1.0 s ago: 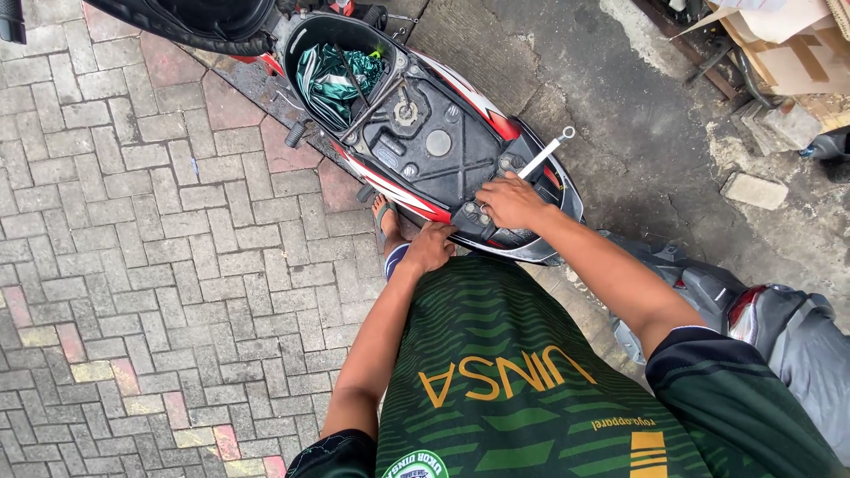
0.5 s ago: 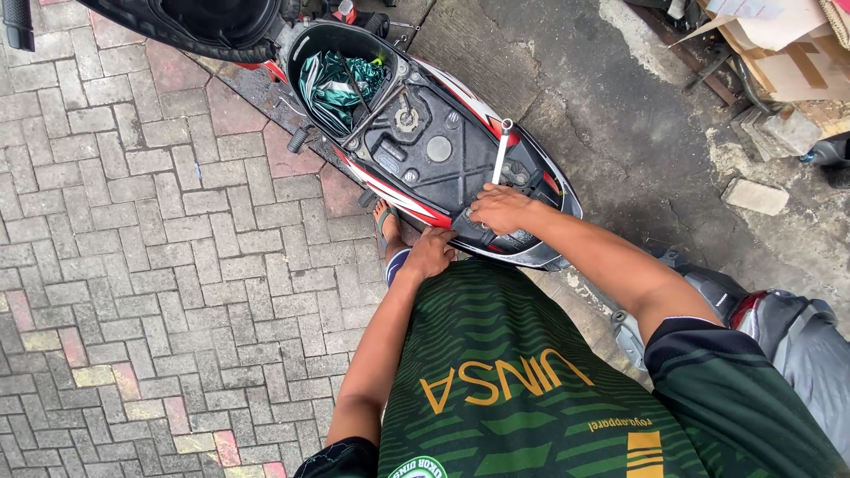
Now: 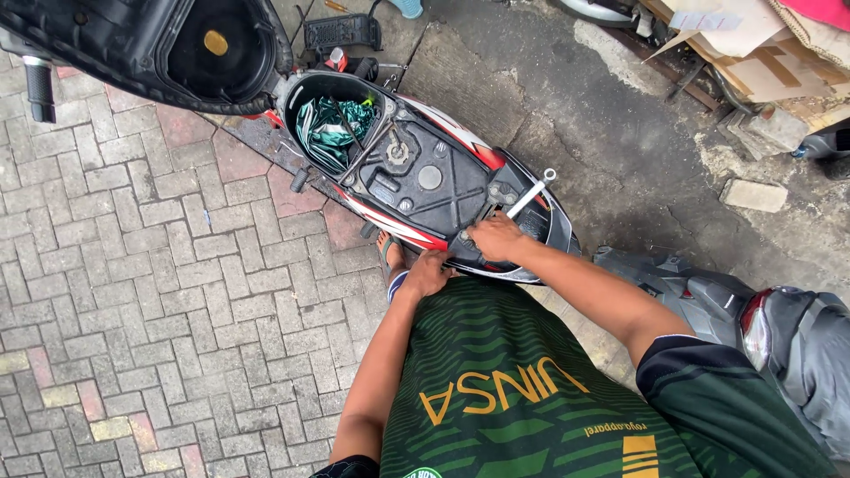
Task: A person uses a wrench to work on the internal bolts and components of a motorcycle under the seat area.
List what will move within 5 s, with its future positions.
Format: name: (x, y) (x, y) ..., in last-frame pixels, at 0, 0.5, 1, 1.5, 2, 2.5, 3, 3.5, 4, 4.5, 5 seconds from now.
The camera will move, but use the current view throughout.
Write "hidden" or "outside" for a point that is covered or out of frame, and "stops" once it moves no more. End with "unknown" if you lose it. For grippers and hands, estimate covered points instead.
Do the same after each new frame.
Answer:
silver ring wrench: (522, 202) (533, 226) (509, 191) (489, 188) (520, 201) (527, 216) (507, 194) (484, 189) (531, 235) (516, 198) (490, 190)

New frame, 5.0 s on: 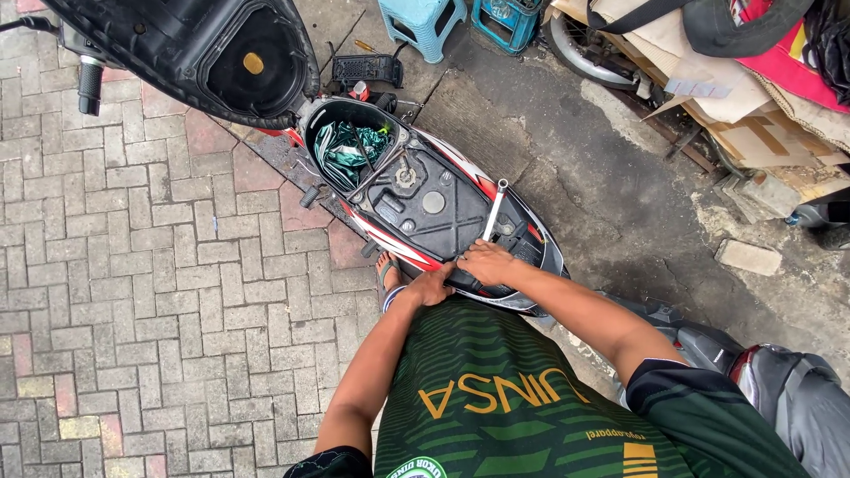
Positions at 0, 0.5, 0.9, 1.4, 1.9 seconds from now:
silver ring wrench: (490, 220) (527, 263) (522, 241) (490, 221) (486, 223)

